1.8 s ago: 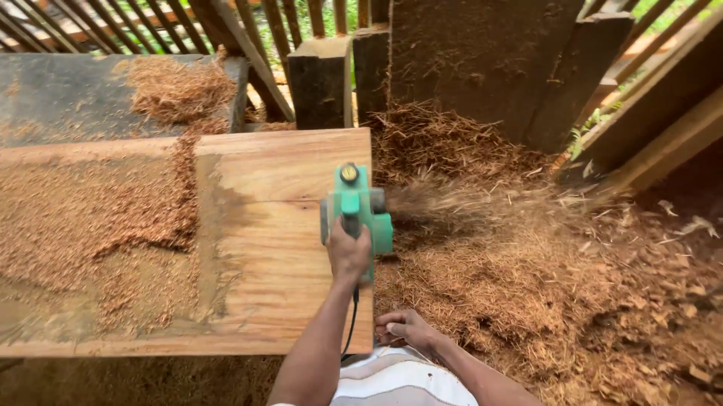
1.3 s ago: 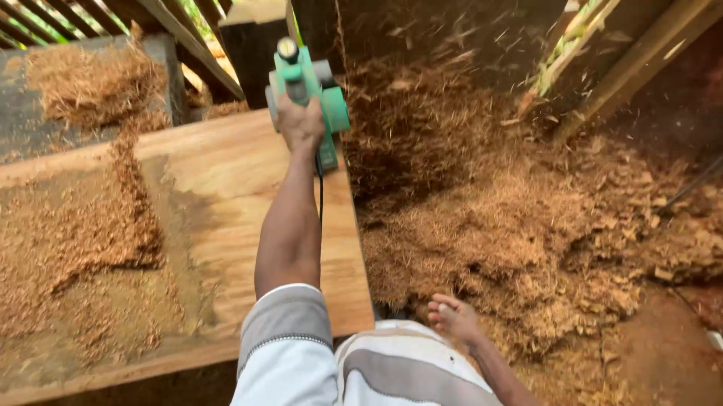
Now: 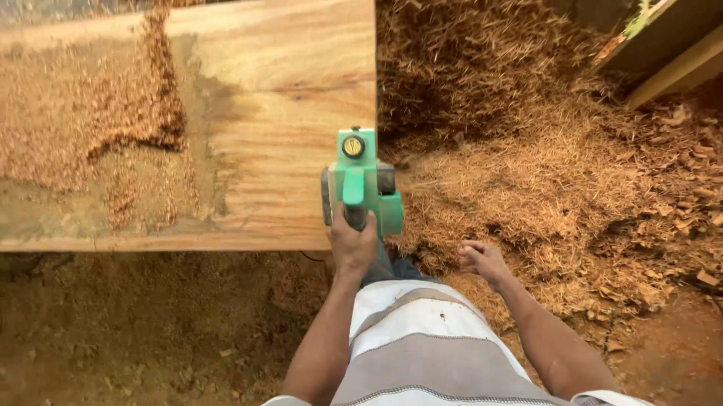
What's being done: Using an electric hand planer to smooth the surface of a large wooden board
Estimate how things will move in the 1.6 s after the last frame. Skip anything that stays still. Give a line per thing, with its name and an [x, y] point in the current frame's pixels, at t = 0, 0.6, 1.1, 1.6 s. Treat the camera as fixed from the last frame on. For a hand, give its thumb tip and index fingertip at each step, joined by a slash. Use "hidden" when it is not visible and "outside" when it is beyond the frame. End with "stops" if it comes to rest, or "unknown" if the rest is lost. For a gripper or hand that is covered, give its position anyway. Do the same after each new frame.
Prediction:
green electric hand planer: [359, 184] [353, 34] [346, 11] [331, 233]
left hand: [371, 213]/[355, 203] [360, 42]/[354, 37] [357, 12]/[342, 6] [339, 255]/[326, 249]
right hand: [465, 248]/[462, 241] [479, 257]/[475, 251] [475, 266]/[472, 259] [470, 251]/[468, 247]

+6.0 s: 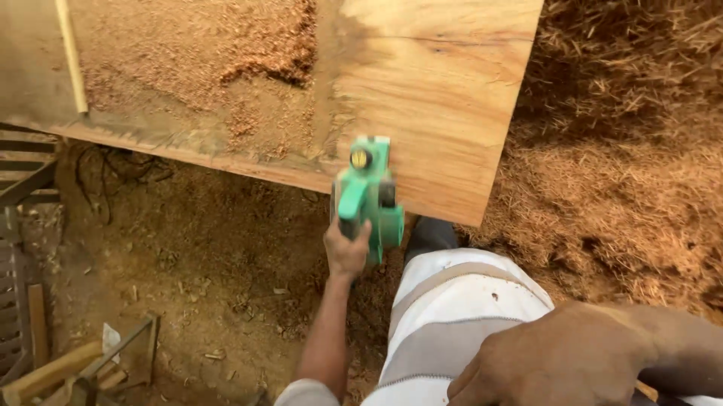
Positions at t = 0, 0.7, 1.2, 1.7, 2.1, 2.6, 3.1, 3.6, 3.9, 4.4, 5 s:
green electric hand planer: [365, 201] [367, 104] outside [354, 68] [327, 210] [329, 107] outside [323, 74] [332, 190] [335, 129] outside
left hand: [367, 223]/[355, 209] [374, 114]/[365, 109] outside [359, 75]/[330, 36] [328, 233]/[320, 222] [332, 121]/[326, 119] outside [328, 73]/[311, 55] [334, 214]/[329, 208] [339, 146]/[332, 137] outside
right hand: outside/[476, 23] outside unknown

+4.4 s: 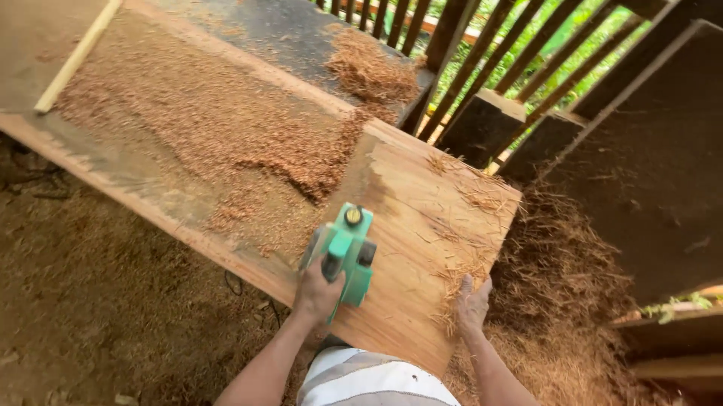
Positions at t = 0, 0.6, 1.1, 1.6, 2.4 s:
green electric hand planer: [343, 255] [397, 129] [363, 198] [290, 323] [374, 138]
left hand: [343, 272]/[336, 260] [400, 132]/[394, 123] [362, 210]/[347, 176] [281, 351]/[274, 332] [372, 133]/[369, 128]
right hand: [468, 275]/[491, 276] [470, 273]/[487, 271] [471, 274]/[489, 273] [476, 281]/[490, 284] [470, 284]/[478, 284]

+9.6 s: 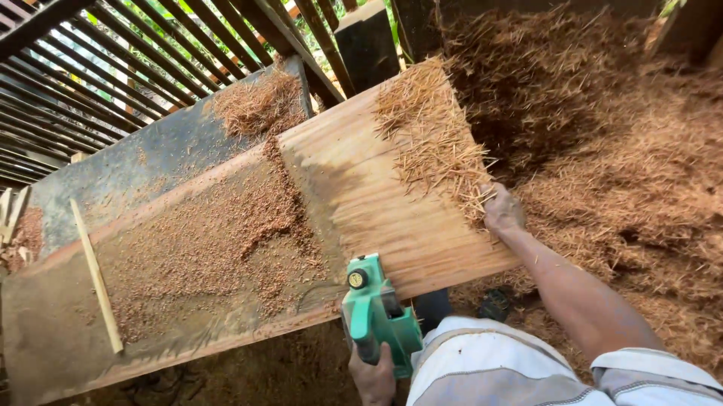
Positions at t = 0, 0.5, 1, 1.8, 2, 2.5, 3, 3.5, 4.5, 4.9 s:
green electric hand planer: [375, 314] [346, 210] [319, 114] [356, 271] [365, 323] [337, 244] [298, 138] [297, 132] [331, 274] [291, 178]
left hand: [382, 342]/[376, 338] [349, 227]/[345, 228] [319, 122]/[319, 125] [359, 294]/[355, 294] [371, 349]/[368, 352] [340, 266]/[338, 265] [297, 150]/[298, 149] [297, 142]/[292, 134] [337, 300]/[334, 306] [292, 188]/[284, 177]
right hand: [490, 199]/[486, 190] [488, 208]/[490, 209] [491, 228]/[496, 230] [492, 207]/[494, 203] [502, 207]/[501, 206] [489, 216]/[490, 221] [488, 209]/[495, 209] [372, 189]/[366, 178] [415, 252]/[401, 233] [498, 149]/[506, 153]

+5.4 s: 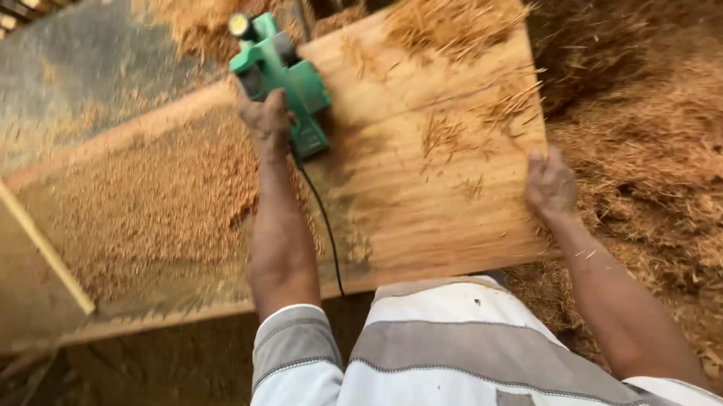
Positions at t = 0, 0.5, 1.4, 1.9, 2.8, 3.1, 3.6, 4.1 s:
green electric hand planer: [278, 81] [354, 253] [312, 146] [289, 71] [383, 304] [361, 231] [314, 73] [339, 136]
left hand: [280, 93]/[264, 79] [364, 280]/[356, 269] [313, 167]/[310, 169] [290, 87]/[283, 81] [393, 330]/[391, 339] [366, 256]/[365, 266] [312, 92]/[310, 92] [340, 153]/[339, 154]

